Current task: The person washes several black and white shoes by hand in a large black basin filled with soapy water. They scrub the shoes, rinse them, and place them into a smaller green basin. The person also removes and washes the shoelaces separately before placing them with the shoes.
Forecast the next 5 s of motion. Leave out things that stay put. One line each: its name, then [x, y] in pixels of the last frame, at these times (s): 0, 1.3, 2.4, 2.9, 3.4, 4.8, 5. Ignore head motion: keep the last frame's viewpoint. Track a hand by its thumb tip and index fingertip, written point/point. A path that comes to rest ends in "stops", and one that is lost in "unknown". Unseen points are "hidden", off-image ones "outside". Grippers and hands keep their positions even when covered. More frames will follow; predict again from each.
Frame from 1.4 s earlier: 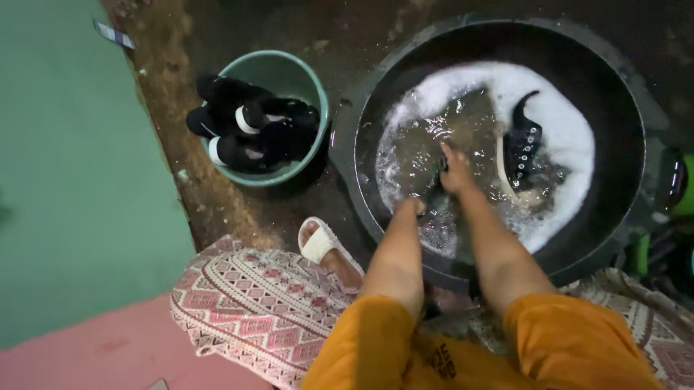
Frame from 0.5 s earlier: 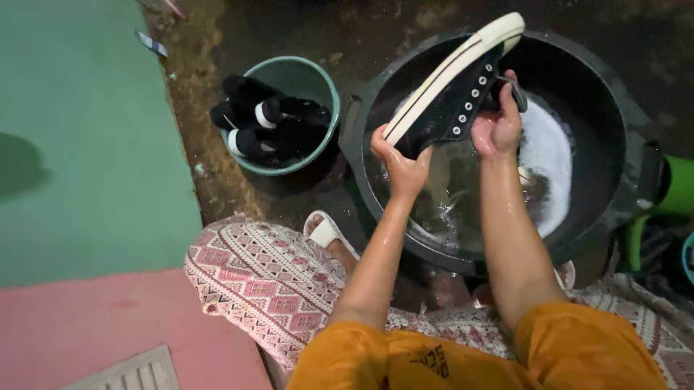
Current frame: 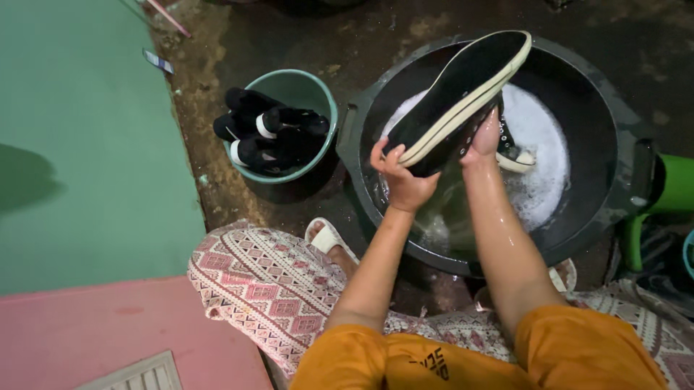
black sneaker with white sole: [461, 103] [294, 125] [274, 156] [289, 151] stops
black sneaker with white sole: [510, 152] [510, 152] [430, 130] [444, 128] [441, 168] [448, 143] [454, 167]
left hand: [440, 168]/[397, 147] [260, 117]/[237, 101] [270, 155]/[228, 150] [434, 136]/[427, 111] [445, 207]/[446, 204] [422, 124]/[427, 123] [454, 181]/[442, 156]
right hand: [493, 91]/[464, 80] [426, 158]/[426, 153] [456, 142]/[466, 120] [446, 163]/[453, 147] [435, 180]/[460, 156] [475, 132]/[476, 128] [461, 179]/[475, 173]

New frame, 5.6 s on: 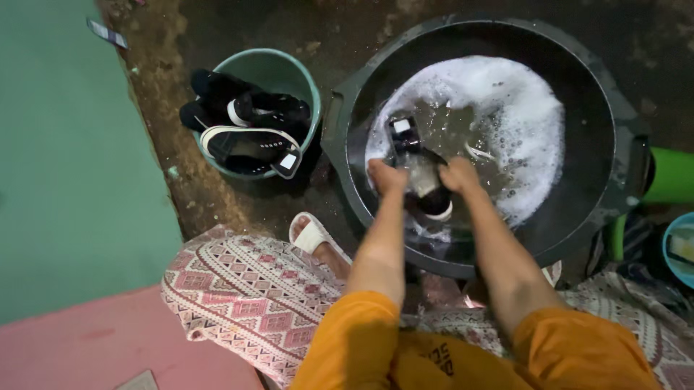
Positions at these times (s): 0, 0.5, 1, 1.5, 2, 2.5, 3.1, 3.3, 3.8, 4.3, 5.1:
black sneaker with white sole: [423, 177] [428, 90] [418, 116] [437, 168] [427, 120] [440, 83] [418, 171] [422, 180] [413, 174] [412, 164] [452, 80]
left hand: [398, 166]/[381, 160] [415, 104]/[431, 102] [402, 118]/[417, 118] [411, 166]/[399, 170] [422, 144]/[413, 148] [380, 124]/[388, 123] [431, 160]/[409, 133] [430, 179]/[415, 151] [407, 133]/[401, 143] [402, 165]/[392, 165] [439, 172]/[418, 114]
right hand: [439, 165]/[444, 162] [467, 113]/[470, 88] [456, 133]/[464, 99] [458, 191]/[475, 180] [451, 154]/[457, 142] [469, 93]/[496, 87] [426, 187]/[436, 178] [427, 198]/[435, 189] [432, 176]/[437, 174] [425, 184]/[435, 175] [455, 123]/[439, 116]

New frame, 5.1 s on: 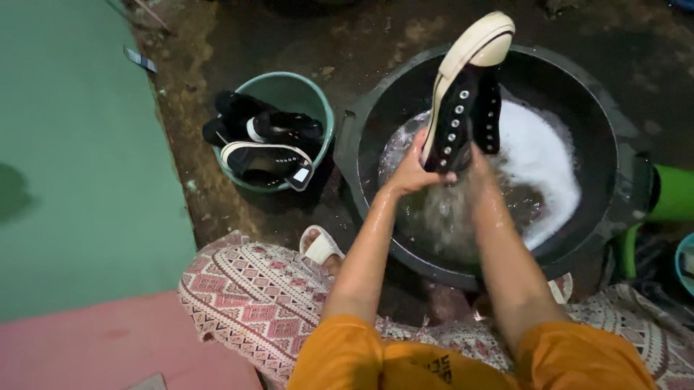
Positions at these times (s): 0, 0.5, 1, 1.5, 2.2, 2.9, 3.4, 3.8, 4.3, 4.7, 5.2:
black sneaker with white sole: [466, 95] [472, 109] [451, 125] [412, 157] [239, 142] [274, 134] [277, 140] stops
bunch of white shoelaces: hidden hidden hidden hidden hidden hidden hidden [440, 149] [491, 112] [452, 164] [454, 158]
left hand: [452, 179]/[434, 125] [450, 155]/[436, 136] [426, 166]/[396, 129] [389, 174]/[365, 130] [211, 104]/[192, 121] [252, 118]/[232, 122] [414, 176]/[406, 173] [432, 130]/[460, 134] [431, 167]/[437, 165] [398, 178]/[400, 175] [425, 219]/[427, 208]
right hand: [469, 137]/[454, 130] [477, 129]/[452, 123] [509, 121]/[476, 112] [481, 119]/[458, 104] [467, 156]/[466, 158] [495, 174]/[522, 166] [434, 210]/[435, 209] [453, 139]/[446, 128] [564, 41]/[560, 42] [507, 137]/[520, 114] [431, 218]/[422, 201]

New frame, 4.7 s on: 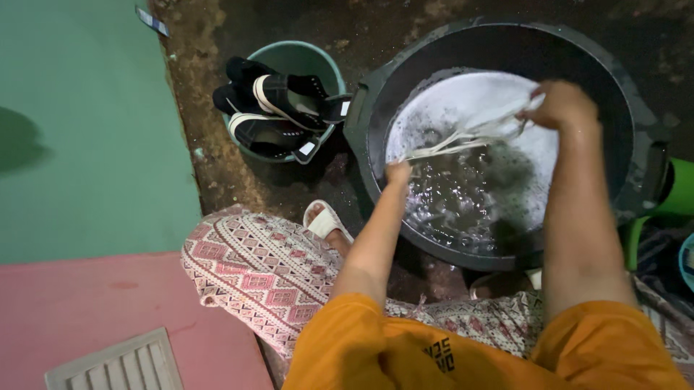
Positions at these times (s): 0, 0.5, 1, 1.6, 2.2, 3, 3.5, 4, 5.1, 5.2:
bunch of white shoelaces: [466, 139] [470, 129] [473, 117] [488, 157] [424, 169] [464, 168] [441, 155] [414, 141] [434, 140] [450, 137]
left hand: [407, 160]/[409, 157] [432, 202]/[434, 190] [405, 154]/[411, 150] [414, 166]/[417, 169] [414, 137]/[428, 140] [407, 159]/[411, 165] [407, 159]/[414, 162] [433, 131]/[440, 130] [429, 113]/[440, 122] [430, 116]/[440, 127]
right hand: [521, 118]/[535, 96] [437, 200]/[430, 183] [497, 104]/[499, 87] [499, 132]/[518, 87] [403, 143]/[410, 156] [501, 138]/[533, 117] [417, 196]/[426, 193] [427, 117]/[429, 131] [431, 122]/[435, 128] [464, 118]/[467, 126]

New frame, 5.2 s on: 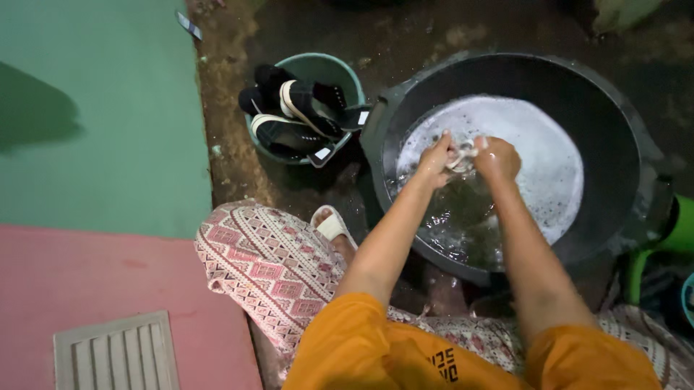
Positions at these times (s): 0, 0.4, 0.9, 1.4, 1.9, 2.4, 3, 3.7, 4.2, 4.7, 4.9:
bunch of white shoelaces: [463, 156] [448, 200] [458, 108] [496, 146] [488, 196] [475, 136] [483, 170] [487, 118] [504, 133] [469, 140] [460, 159]
left hand: [445, 135]/[453, 147] [426, 176]/[431, 182] [444, 134]/[456, 140] [445, 158]/[442, 156] [454, 222]/[452, 213] [469, 137]/[468, 132] [437, 164]/[437, 160] [436, 147]/[449, 153] [456, 133]/[448, 120] [462, 145]/[458, 125] [454, 162]/[451, 143]
right hand: [479, 138]/[481, 147] [459, 212]/[461, 202] [481, 114]/[492, 96] [545, 117]/[549, 95] [452, 221]/[461, 226] [469, 140]/[473, 143] [466, 193]/[472, 189] [508, 132]/[511, 113] [514, 130]/[516, 116] [462, 160]/[464, 140] [456, 170]/[455, 161]

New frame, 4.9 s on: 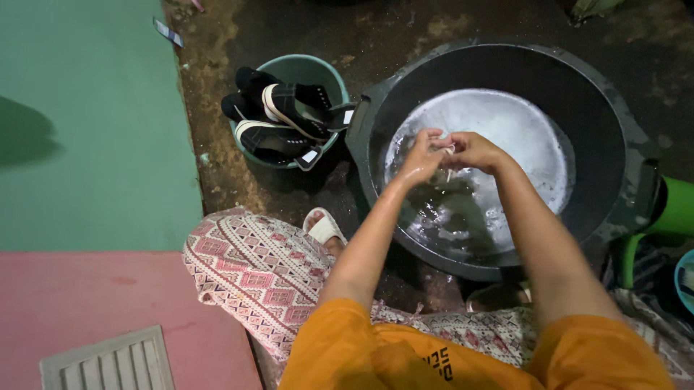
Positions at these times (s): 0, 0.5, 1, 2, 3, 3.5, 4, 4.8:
bunch of white shoelaces: [448, 148] [510, 147] [438, 161] [433, 185] [449, 139] [459, 108] [453, 148] [391, 75]
left hand: [443, 152]/[438, 132] [424, 162]/[421, 155] [429, 162]/[443, 169] [418, 171]/[433, 169] [417, 171]/[430, 173] [444, 99]/[472, 113] [456, 124]/[464, 134] [376, 78]/[366, 71]
right hand: [445, 160]/[443, 151] [488, 169]/[491, 167] [448, 179]/[442, 171] [441, 194]/[429, 184] [454, 201]/[454, 193] [477, 101]/[482, 78] [474, 126]/[461, 108] [453, 80]/[422, 100]

